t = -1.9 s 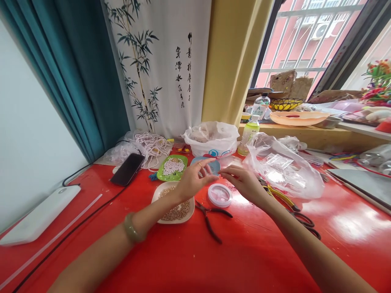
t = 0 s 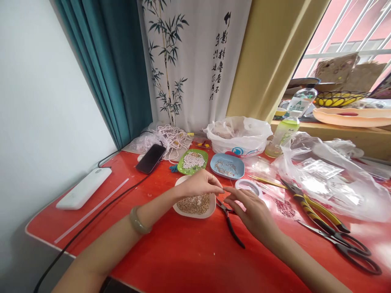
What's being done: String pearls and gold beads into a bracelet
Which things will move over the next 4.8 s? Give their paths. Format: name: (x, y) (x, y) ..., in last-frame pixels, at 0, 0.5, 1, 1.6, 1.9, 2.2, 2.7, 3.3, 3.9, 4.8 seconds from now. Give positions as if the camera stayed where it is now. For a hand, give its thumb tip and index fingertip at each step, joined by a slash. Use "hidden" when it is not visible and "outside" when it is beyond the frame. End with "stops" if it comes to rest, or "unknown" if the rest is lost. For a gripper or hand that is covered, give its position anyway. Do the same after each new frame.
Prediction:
thin beading wire: (224, 190) (225, 193) (224, 196) (222, 204) (222, 205) (221, 204) (219, 204) (219, 206) (219, 206) (218, 201)
left hand: (223, 191)/(223, 194) (216, 185)/(216, 185) (223, 197)/(221, 198) (195, 190)/(198, 191) (194, 194)/(197, 193) (201, 190)/(202, 192) (217, 199)/(215, 199) (217, 204)/(216, 202) (216, 204)/(216, 203) (215, 194)/(215, 196)
right hand: (230, 198)/(223, 191) (231, 195)/(229, 200) (227, 197)/(225, 202) (226, 204)/(226, 210) (225, 205)/(226, 212) (224, 204)/(224, 210) (222, 210)/(223, 217) (222, 212)/(222, 218) (222, 212)/(223, 218) (221, 203)/(222, 211)

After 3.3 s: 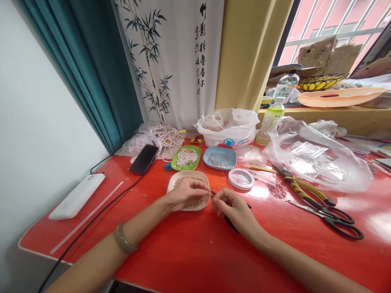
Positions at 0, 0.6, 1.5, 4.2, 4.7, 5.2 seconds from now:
left hand: (210, 194)/(210, 192) (209, 194)/(209, 193) (207, 184)/(209, 187) (221, 162)/(221, 159) (220, 161)/(220, 159) unknown
right hand: (215, 201)/(216, 206) (215, 201)/(216, 206) (213, 193)/(215, 200) stops

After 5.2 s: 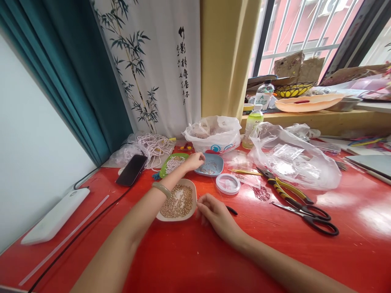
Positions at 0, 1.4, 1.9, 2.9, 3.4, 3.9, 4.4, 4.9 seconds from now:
thin beading wire: (197, 202) (197, 205) (200, 196) (199, 198) (200, 198) (199, 194) (202, 193) (199, 195)
right hand: (197, 202)/(200, 209) (198, 205)/(199, 211) (204, 196)/(206, 204) (203, 199)/(206, 207) (203, 200)/(205, 208) (202, 196)/(204, 204) stops

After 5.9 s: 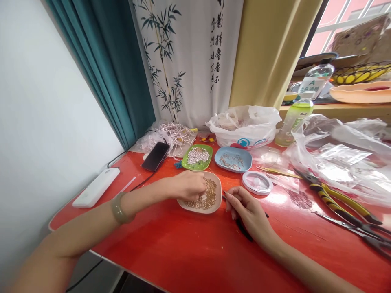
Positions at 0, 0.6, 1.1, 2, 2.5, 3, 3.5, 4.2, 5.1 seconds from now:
thin beading wire: (225, 192) (225, 194) (223, 193) (221, 198) (220, 199) (220, 199) (217, 196) (225, 194) (229, 196)
left hand: (197, 192)/(197, 196) (201, 184)/(205, 183) (214, 179)/(211, 179) (216, 179)/(211, 181) (216, 180)/(212, 181) (218, 182)/(213, 183) (217, 181)/(213, 183) (224, 194)/(222, 194) (231, 202)/(227, 205)
right hand: (228, 193)/(230, 201) (228, 194)/(230, 202) (226, 195)/(228, 203) (222, 201)/(226, 209) (221, 202)/(226, 209) (221, 202)/(225, 209) (222, 200)/(223, 207) (228, 192)/(228, 200) (234, 198)/(234, 208)

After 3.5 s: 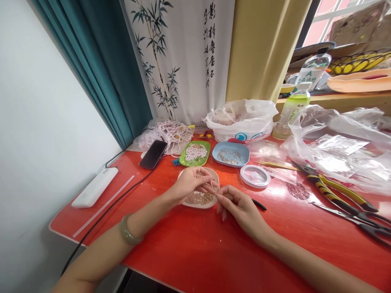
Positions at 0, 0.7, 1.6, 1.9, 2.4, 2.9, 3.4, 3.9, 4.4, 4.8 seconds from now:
thin beading wire: (214, 191) (222, 188) (224, 190) (225, 191) (226, 191) (224, 189) (222, 190) (221, 190) stops
left hand: (214, 176)/(209, 179) (221, 188)/(219, 188) (227, 196)/(223, 199) (226, 196)/(223, 200) (226, 196)/(224, 197) (222, 192)/(221, 193) (221, 193)/(221, 194) (218, 195)/(219, 196) (223, 195)/(219, 194) (222, 194)/(218, 195)
right hand: (218, 194)/(220, 201) (225, 186)/(225, 194) (229, 192)/(230, 202) (228, 192)/(227, 196) (231, 188)/(232, 196) (228, 185)/(230, 193) (226, 185)/(225, 189) (226, 185)/(227, 193) (228, 189)/(221, 192) (231, 194)/(217, 187)

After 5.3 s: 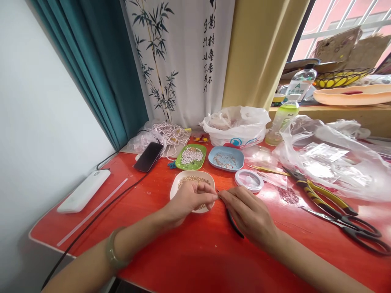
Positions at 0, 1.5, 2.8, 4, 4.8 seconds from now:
left hand: (218, 198)/(215, 201) (219, 195)/(216, 196) (218, 200)/(219, 198) (217, 200)/(223, 197) (214, 197)/(216, 198)

